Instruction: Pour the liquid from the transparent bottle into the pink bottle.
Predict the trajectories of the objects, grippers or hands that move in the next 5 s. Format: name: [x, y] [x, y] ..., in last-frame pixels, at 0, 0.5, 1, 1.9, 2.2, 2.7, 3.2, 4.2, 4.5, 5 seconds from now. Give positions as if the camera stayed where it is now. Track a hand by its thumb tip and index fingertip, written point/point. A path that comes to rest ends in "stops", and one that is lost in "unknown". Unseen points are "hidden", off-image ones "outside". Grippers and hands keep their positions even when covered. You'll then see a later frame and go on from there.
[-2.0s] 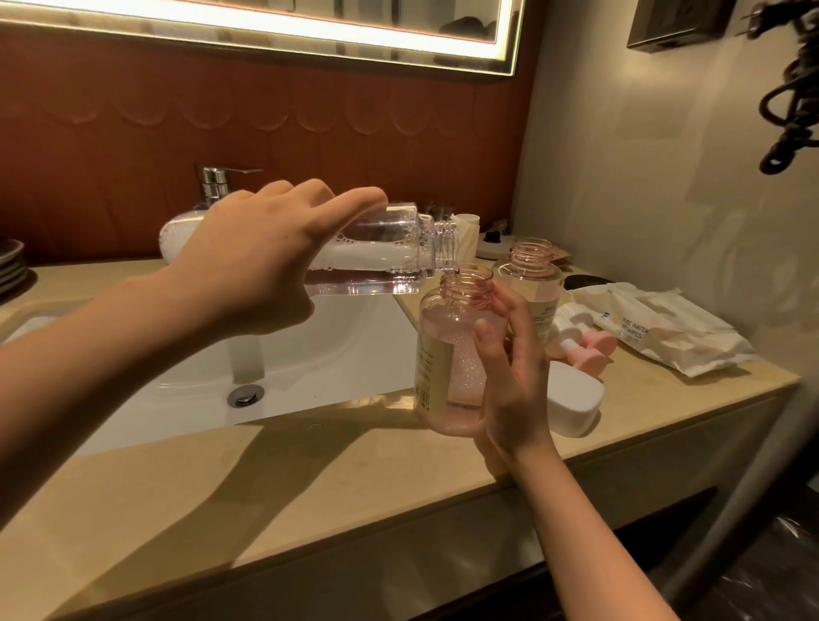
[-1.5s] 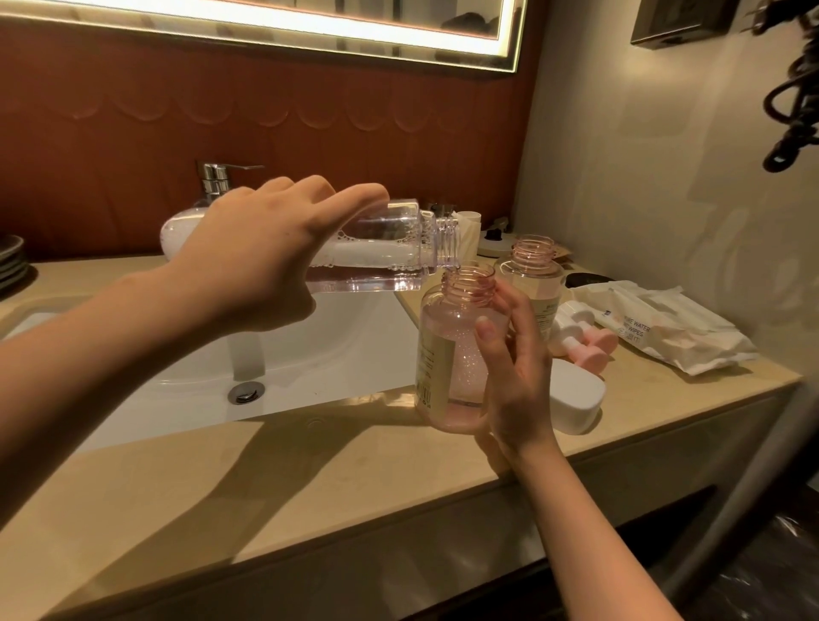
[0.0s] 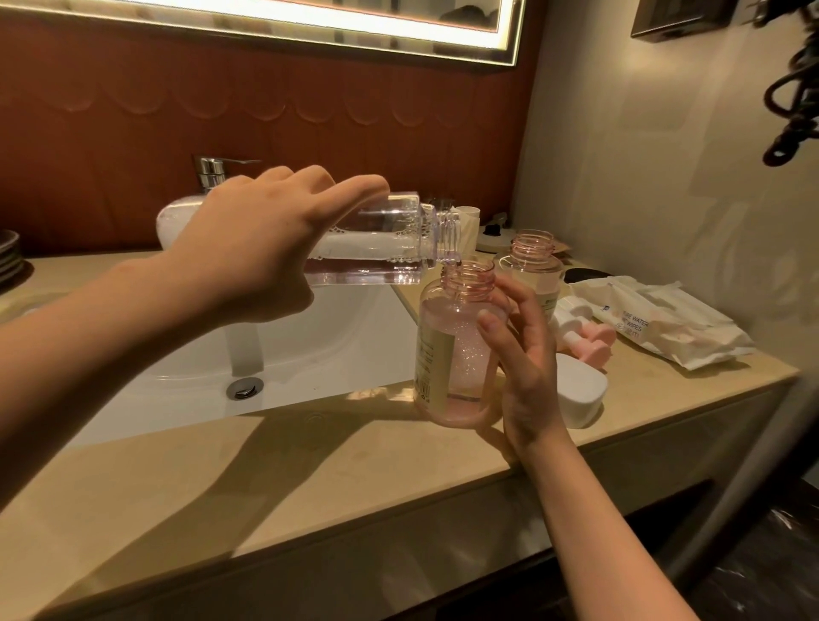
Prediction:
clear plastic bottle: [308, 238] [309, 237] [310, 237] [308, 235] [308, 236] [308, 236] [309, 248] [321, 296] [315, 278] [306, 253]
left hand: [300, 276]/[384, 173] [300, 272]/[385, 169] [300, 266]/[386, 166] [297, 263]/[386, 166] [297, 263]/[386, 166] [296, 266]/[384, 169] [306, 284]/[380, 177] [332, 338]/[366, 217] [318, 316]/[371, 199] [310, 281]/[382, 168]

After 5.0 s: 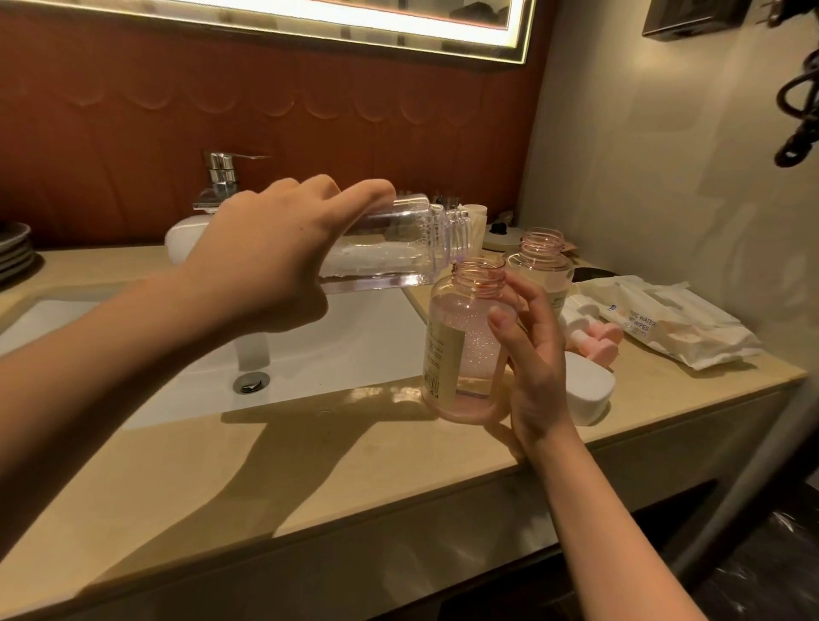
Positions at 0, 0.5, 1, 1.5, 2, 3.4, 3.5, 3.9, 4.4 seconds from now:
clear plastic bottle: [319, 248] [317, 236] [317, 229] [317, 237] [328, 278] [323, 324] [318, 323] [291, 324] [245, 318]
pink translucent labelled bottle: [540, 282] [540, 282] [540, 282] [540, 282] [540, 282] [532, 300] [532, 303] [547, 295] [611, 216]
left hand: [321, 276]/[395, 164] [321, 262]/[403, 155] [320, 257]/[406, 154] [317, 262]/[402, 160] [336, 328]/[381, 201] [336, 377]/[358, 243] [330, 376]/[356, 243] [313, 381]/[327, 239] [269, 383]/[278, 226]
right hand: [490, 310]/[493, 269] [489, 311]/[493, 271] [490, 312]/[494, 269] [489, 311]/[492, 270] [487, 310]/[491, 270] [494, 280]/[556, 237] [496, 293]/[550, 242] [511, 275]/[567, 230] [562, 181]/[632, 111]

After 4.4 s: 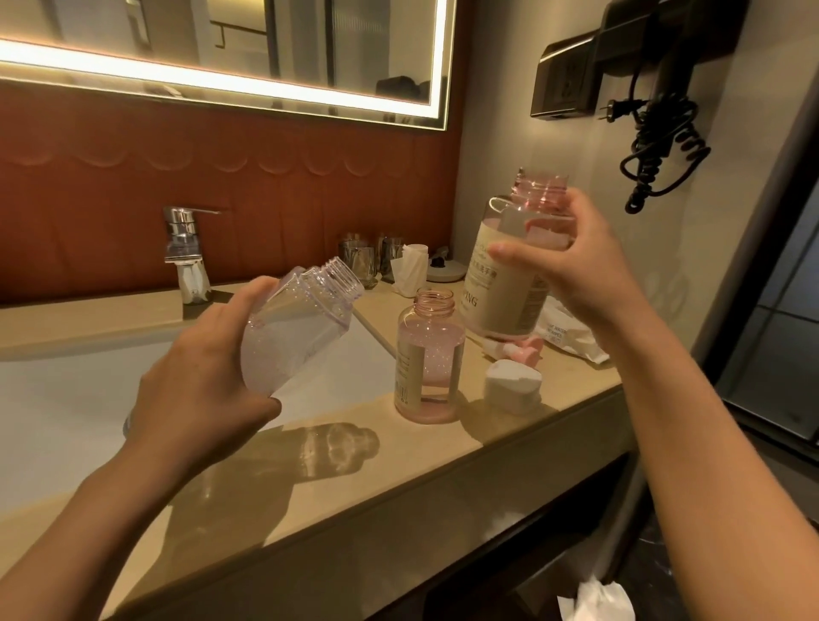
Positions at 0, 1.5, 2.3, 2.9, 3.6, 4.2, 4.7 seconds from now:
clear plastic bottle: [253, 353] [251, 370] [275, 354] [288, 314] [292, 296] [289, 293] [289, 290]
pink translucent labelled bottle: [520, 260] [426, 354] [424, 360] stops
left hand: [274, 407]/[280, 278] [278, 415]/[272, 299] [292, 402]/[305, 287] [287, 353]/[334, 256] [283, 338]/[347, 247] [288, 321]/[355, 231] [281, 321]/[353, 237]
right hand: [487, 239]/[524, 193] [404, 342]/[432, 284] [403, 363]/[425, 289] [400, 405]/[437, 306] [402, 408]/[434, 314] stops

